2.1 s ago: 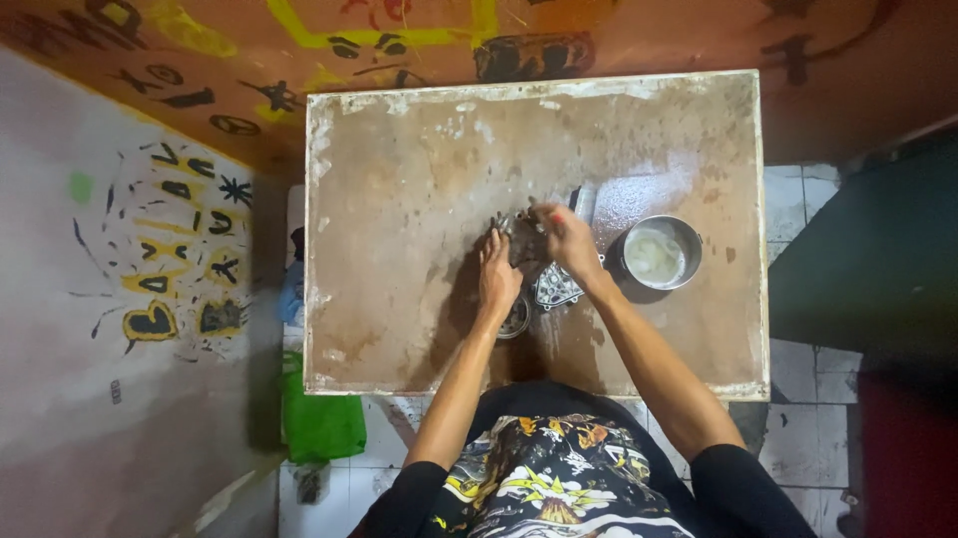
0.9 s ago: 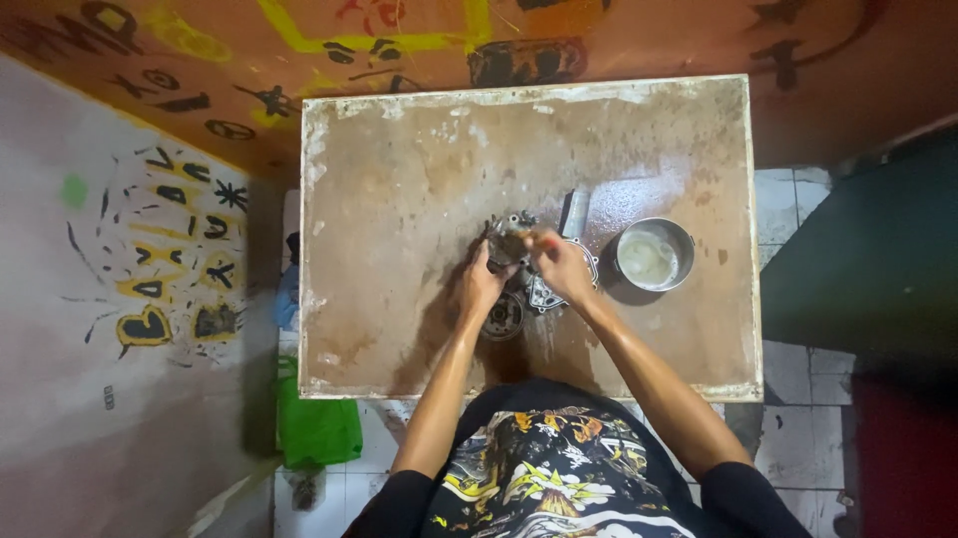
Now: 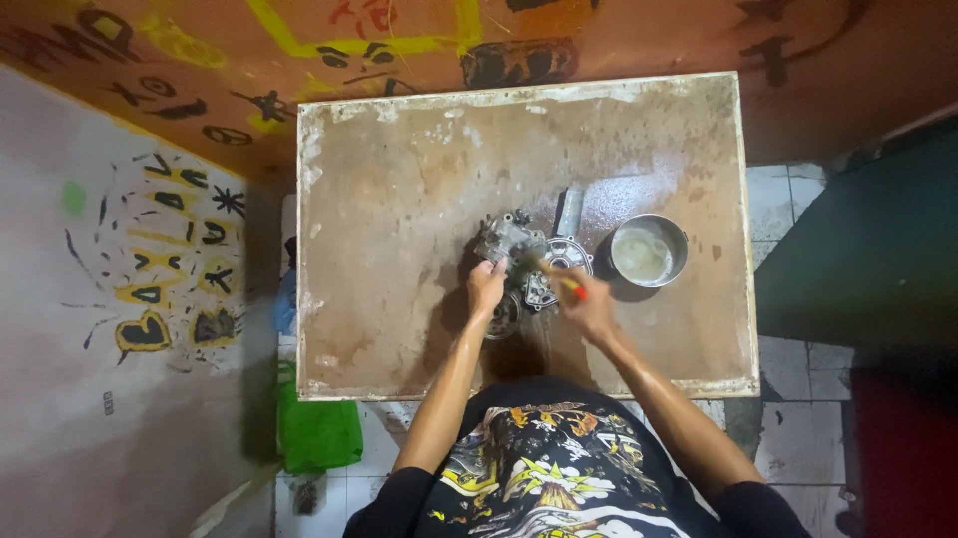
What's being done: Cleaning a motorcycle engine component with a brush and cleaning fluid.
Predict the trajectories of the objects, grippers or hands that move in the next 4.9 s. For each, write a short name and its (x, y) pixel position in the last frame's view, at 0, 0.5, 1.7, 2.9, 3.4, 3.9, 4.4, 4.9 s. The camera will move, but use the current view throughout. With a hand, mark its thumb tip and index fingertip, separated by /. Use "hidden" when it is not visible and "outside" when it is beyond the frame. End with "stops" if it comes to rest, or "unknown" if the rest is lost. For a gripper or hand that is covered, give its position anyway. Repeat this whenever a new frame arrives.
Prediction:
yellow paintbrush with red tip: (554, 273) (551, 271) (580, 258) (552, 278) (579, 256) (582, 244) (558, 251) (532, 261)
right hand: (555, 282)/(559, 278) (551, 281)/(550, 273) (572, 266)/(572, 260) (558, 283)/(554, 280) (569, 263)/(563, 258) (576, 254)/(576, 251) (557, 270)/(554, 262) (542, 276)/(534, 260)

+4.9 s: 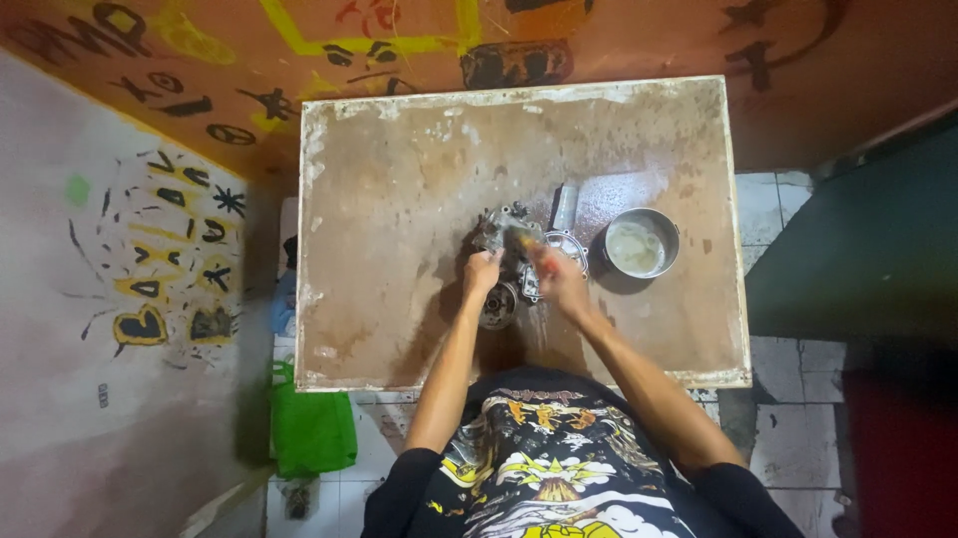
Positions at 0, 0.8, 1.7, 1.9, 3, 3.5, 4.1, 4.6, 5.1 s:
yellow paintbrush with red tip: (531, 247) (560, 237) (555, 246) (531, 265) (556, 279) (603, 211) (598, 186) (595, 199) (595, 199)
right hand: (541, 261)/(533, 245) (556, 255)/(548, 245) (560, 256)/(556, 248) (543, 272)/(536, 266) (554, 267)/(561, 260) (606, 191)/(606, 193) (591, 187)/(603, 178) (572, 205)/(570, 195) (553, 221)/(564, 199)

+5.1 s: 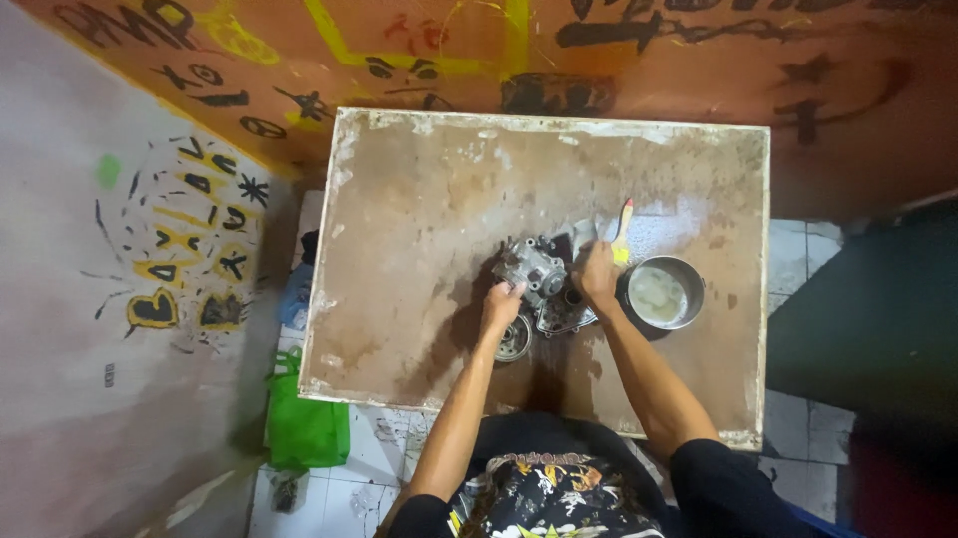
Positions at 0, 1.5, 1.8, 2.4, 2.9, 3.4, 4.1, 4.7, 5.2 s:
gray piece of sandpaper: (581, 235) (556, 271) (555, 270) (548, 274) (560, 273) (555, 271) (551, 270) (559, 266) (550, 266)
right hand: (574, 267)/(588, 246) (569, 311)/(549, 276) (569, 314)/(549, 278) (559, 319)/(549, 283) (558, 317)/(552, 279) (565, 311)/(552, 277) (558, 311)/(548, 280) (572, 303)/(555, 271) (569, 309)/(551, 272)

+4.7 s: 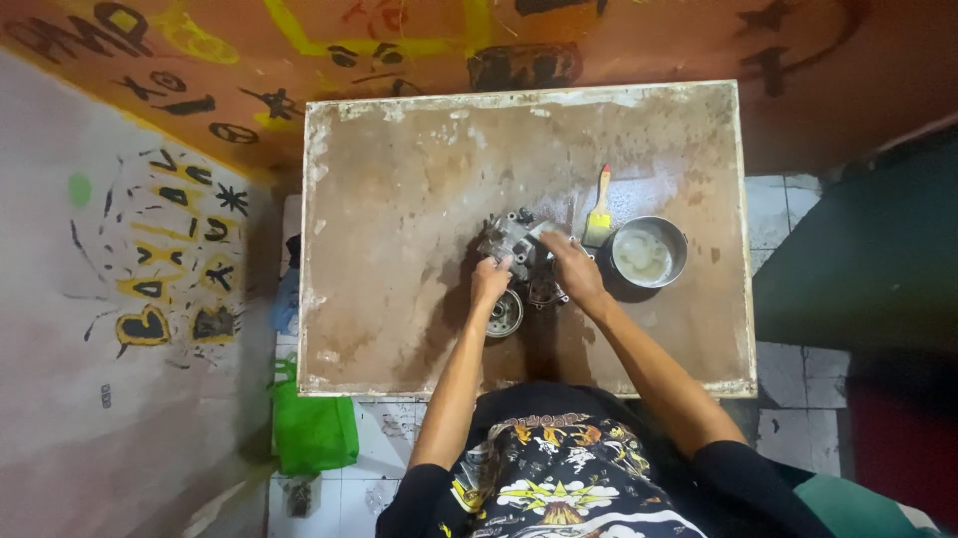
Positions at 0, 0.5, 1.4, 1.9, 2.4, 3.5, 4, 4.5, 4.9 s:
gray piece of sandpaper: (543, 232) (535, 233) (531, 233) (527, 238) (513, 248) (539, 245) (539, 235) (526, 236) (527, 230)
right hand: (559, 263)/(539, 232) (557, 270)/(535, 235) (554, 267)/(534, 234) (548, 262)/(530, 240) (543, 275)/(515, 250) (558, 271)/(540, 241) (552, 268)/(533, 237) (546, 269)/(528, 239) (544, 267)/(525, 235)

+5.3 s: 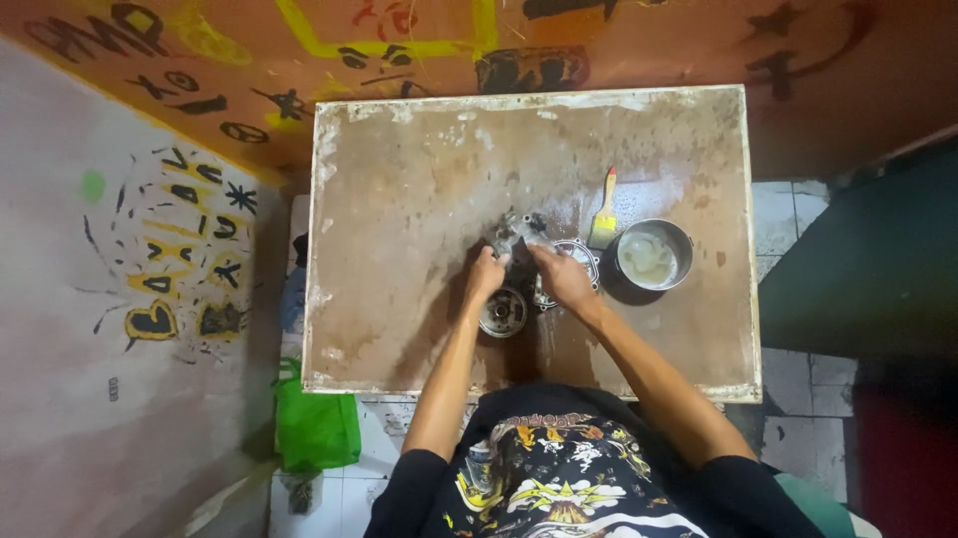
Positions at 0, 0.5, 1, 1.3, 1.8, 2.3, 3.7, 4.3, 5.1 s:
gray piece of sandpaper: (533, 241) (532, 246) (534, 238) (531, 236) (537, 224) (532, 234) (530, 218) (530, 215) (530, 235)
right hand: (544, 267)/(528, 241) (539, 272)/(526, 250) (539, 268)/(530, 236) (541, 265)/(532, 233) (541, 246)/(542, 220) (536, 263)/(529, 232) (534, 240)/(529, 214) (529, 237)/(527, 212) (540, 261)/(527, 236)

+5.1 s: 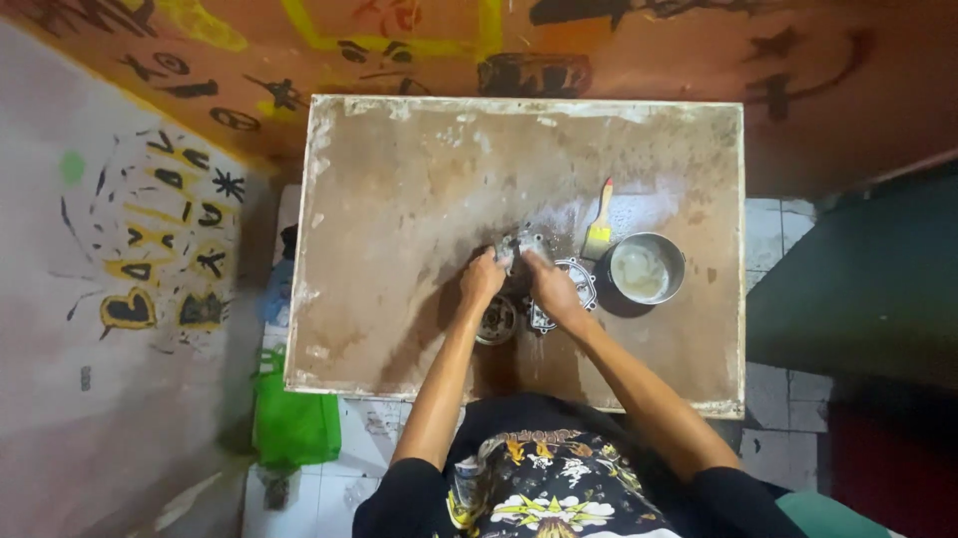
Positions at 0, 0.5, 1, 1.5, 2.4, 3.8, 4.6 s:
gray piece of sandpaper: (530, 247) (529, 252) (582, 261) (573, 261) (533, 237) stops
right hand: (539, 273)/(526, 248) (533, 279)/(530, 251) (553, 277)/(550, 253) (567, 289)/(565, 264) (532, 244)/(530, 235) (526, 246)/(525, 244) (528, 253)/(527, 244)

